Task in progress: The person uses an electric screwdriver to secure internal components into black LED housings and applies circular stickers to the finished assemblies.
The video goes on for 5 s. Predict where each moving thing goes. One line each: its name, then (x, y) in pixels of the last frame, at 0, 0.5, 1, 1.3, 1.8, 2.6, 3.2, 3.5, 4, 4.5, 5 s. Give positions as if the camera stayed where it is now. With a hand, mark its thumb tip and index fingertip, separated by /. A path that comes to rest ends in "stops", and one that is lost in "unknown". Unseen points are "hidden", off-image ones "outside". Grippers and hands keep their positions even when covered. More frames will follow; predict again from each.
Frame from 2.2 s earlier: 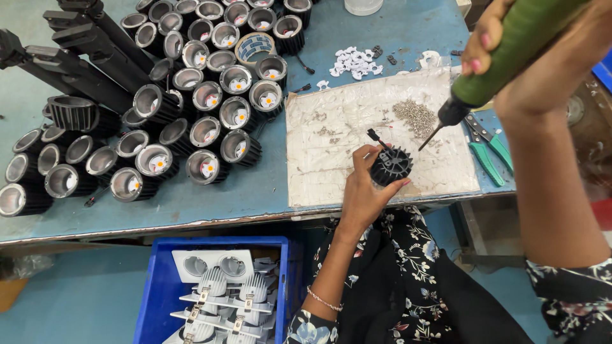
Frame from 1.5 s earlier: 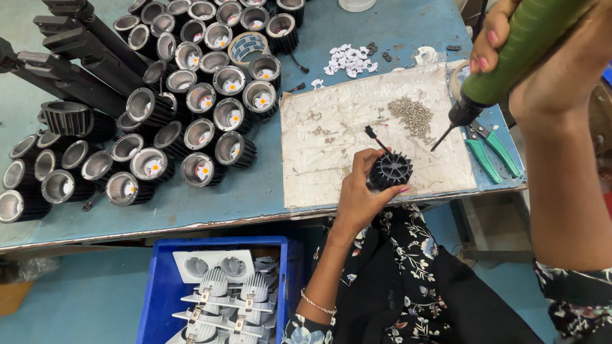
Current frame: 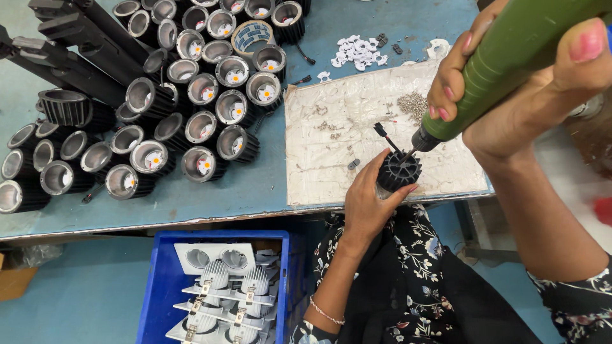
green electric screwdriver: (497, 62) (467, 63) (527, 72) (514, 74) (498, 74) (540, 81) outside outside (545, 11) stops
left hand: (416, 189)/(386, 150) (416, 191)/(389, 148) (418, 190)/(391, 150) (417, 190)/(390, 150) (417, 191)/(389, 149) (418, 192)/(389, 150) (360, 173)/(359, 166) (355, 165)/(353, 160) (412, 172)/(409, 156) (410, 174)/(399, 155) (415, 180)/(384, 144)
right hand: (600, 69)/(477, 63) (551, 56)/(432, 55) outside/(505, 62) outside/(497, 67) outside/(491, 68) outside/(503, 55) (547, 146)/(572, 126) (409, 184)/(403, 163) (435, 188)/(427, 174) (423, 177)/(419, 164) (424, 174)/(423, 163)

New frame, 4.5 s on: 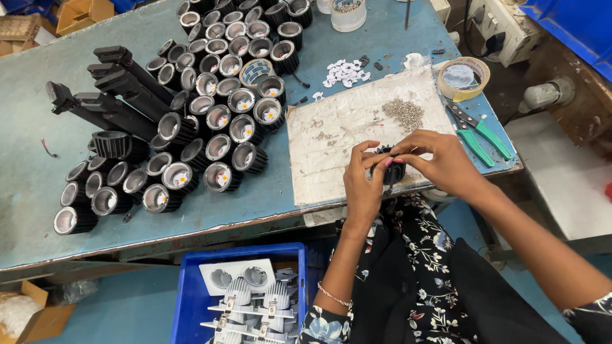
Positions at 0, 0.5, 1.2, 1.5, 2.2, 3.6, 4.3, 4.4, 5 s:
green electric screwdriver: (407, 13) (407, 13) (407, 13) (407, 13) (407, 13) (466, 25) (419, 24) (423, 23) (454, 7)
left hand: (388, 158)/(377, 145) (394, 164)/(365, 139) (391, 161)/(390, 153) stops
right hand: (399, 160)/(394, 150) (400, 157)/(398, 148) (403, 169)/(400, 159) (403, 169)/(397, 158) (397, 125)/(394, 119) (460, 88)/(460, 86) (425, 86)/(440, 84) (427, 84)/(444, 82) (447, 71)/(458, 69)

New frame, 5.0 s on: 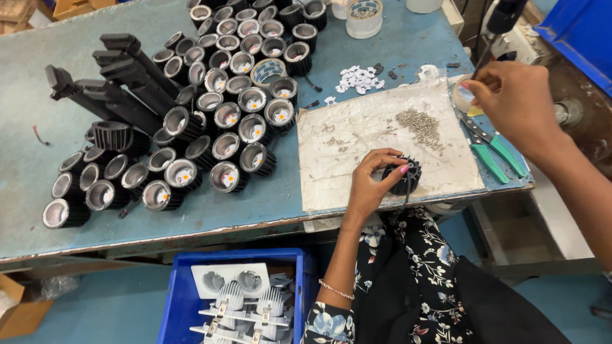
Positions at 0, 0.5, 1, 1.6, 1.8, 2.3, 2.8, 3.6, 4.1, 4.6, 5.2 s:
green electric screwdriver: (504, 19) outside outside outside (526, 2) (509, 10) (487, 10) (518, 45) (475, 55) (443, 65) (441, 72)
left hand: (404, 169)/(405, 163) (405, 169)/(404, 162) (404, 169)/(404, 163) (405, 169)/(405, 162) (406, 168)/(405, 162) (405, 170)/(405, 163) (403, 170)/(403, 163) (403, 170)/(403, 162) (403, 169)/(403, 162) (403, 169)/(402, 162) (409, 192)/(401, 162)
right hand: (466, 86)/(477, 85) (432, 92)/(440, 94) (429, 71)/(438, 72) (454, 82)/(471, 75) (462, 89)/(474, 79) (461, 95)/(465, 92) (473, 65)/(485, 47) outside/(521, 47) (560, 18)/(469, 49) (496, 28)/(444, 60) (498, 40)/(442, 64)

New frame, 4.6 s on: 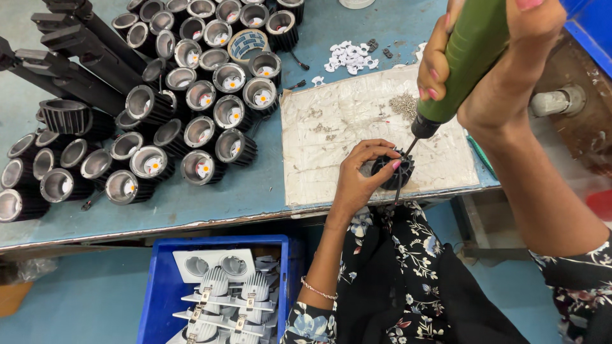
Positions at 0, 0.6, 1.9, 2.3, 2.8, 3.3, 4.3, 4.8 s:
green electric screwdriver: (464, 59) (458, 65) (441, 77) (437, 77) (446, 73) (555, 40) outside (604, 54)
left hand: (397, 165)/(395, 157) (402, 191)/(395, 158) (399, 186)/(393, 160) (401, 185)/(393, 160) (399, 187)/(392, 161) (385, 155)/(393, 119) (393, 95)/(387, 94) (316, 124)/(318, 117)
right hand: (536, 13)/(456, 47) (532, 28)/(452, 52) (492, 29)/(447, 58) (477, 30)/(439, 62) (506, 26)/(445, 55) outside/(558, 23) outside/(582, 32) outside/(579, 43)

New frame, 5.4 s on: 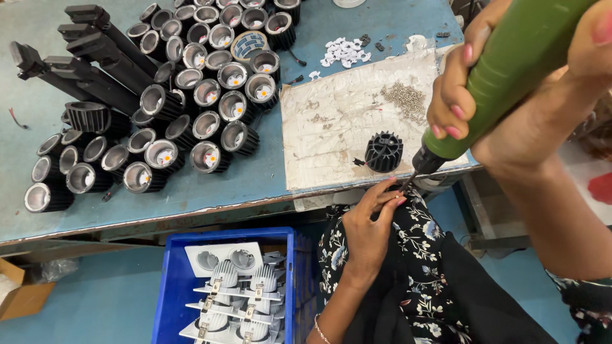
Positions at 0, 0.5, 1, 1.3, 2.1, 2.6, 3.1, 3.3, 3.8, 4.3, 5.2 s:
green electric screwdriver: (502, 76) (488, 84) (495, 82) (530, 70) (549, 53) (523, 44) (494, 33) (476, 27) (443, 34) (435, 30) (441, 35)
black finned LED housing with wire: (384, 152) (384, 152) (384, 152) (384, 152) (383, 158) (384, 164) (382, 162) (381, 161) (381, 162) (383, 164) (386, 167)
left hand: (397, 199)/(393, 178) (395, 199)/(393, 178) (404, 197)/(401, 181) (407, 194)/(362, 177) (406, 167)/(360, 142) (388, 162)/(383, 149) (384, 160)/(381, 160) (384, 160)/(381, 161) (384, 159)/(381, 161) (397, 178)/(381, 160) (400, 178)/(384, 160)
right hand: (611, 65)/(473, 66) (582, 84)/(457, 72) (589, 86)/(470, 78) outside/(503, 63) outside/(538, 47) (602, 16)/(510, 42) (563, 7)/(481, 29) (534, 3)/(460, 22) (480, 14)/(427, 32) (469, 32)/(417, 34) (464, 9)/(416, 43)

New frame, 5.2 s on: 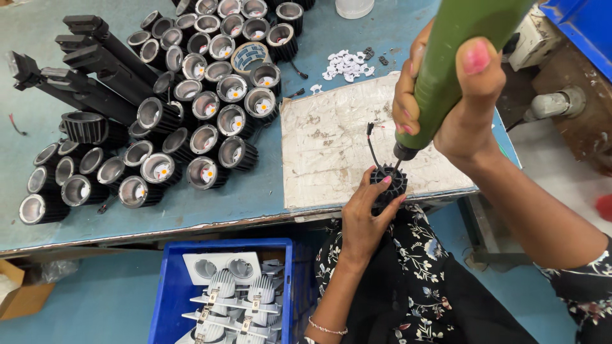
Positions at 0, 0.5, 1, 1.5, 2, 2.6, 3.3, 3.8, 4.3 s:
green electric screwdriver: (447, 72) (451, 73) (446, 74) (446, 72) (446, 67) (449, 65) (437, 71) (424, 74) (416, 70)
black finned LED housing with wire: (388, 186) (388, 187) (388, 183) (389, 185) (389, 184) (389, 184) (389, 175) stops
left hand: (402, 198)/(386, 179) (397, 191)/(382, 174) (394, 178)/(384, 175) (394, 184)/(387, 174) (405, 196)/(386, 178) (403, 194)/(384, 176) (408, 185)/(387, 156) stops
right hand: (473, 52)/(422, 74) (483, 51)/(428, 73) (478, 52)/(424, 72) (476, 53)/(423, 72) (466, 59)/(420, 76) (502, 28)/(431, 57) (475, 53)/(419, 72) (435, 60)/(413, 75) (366, 71)/(388, 95)

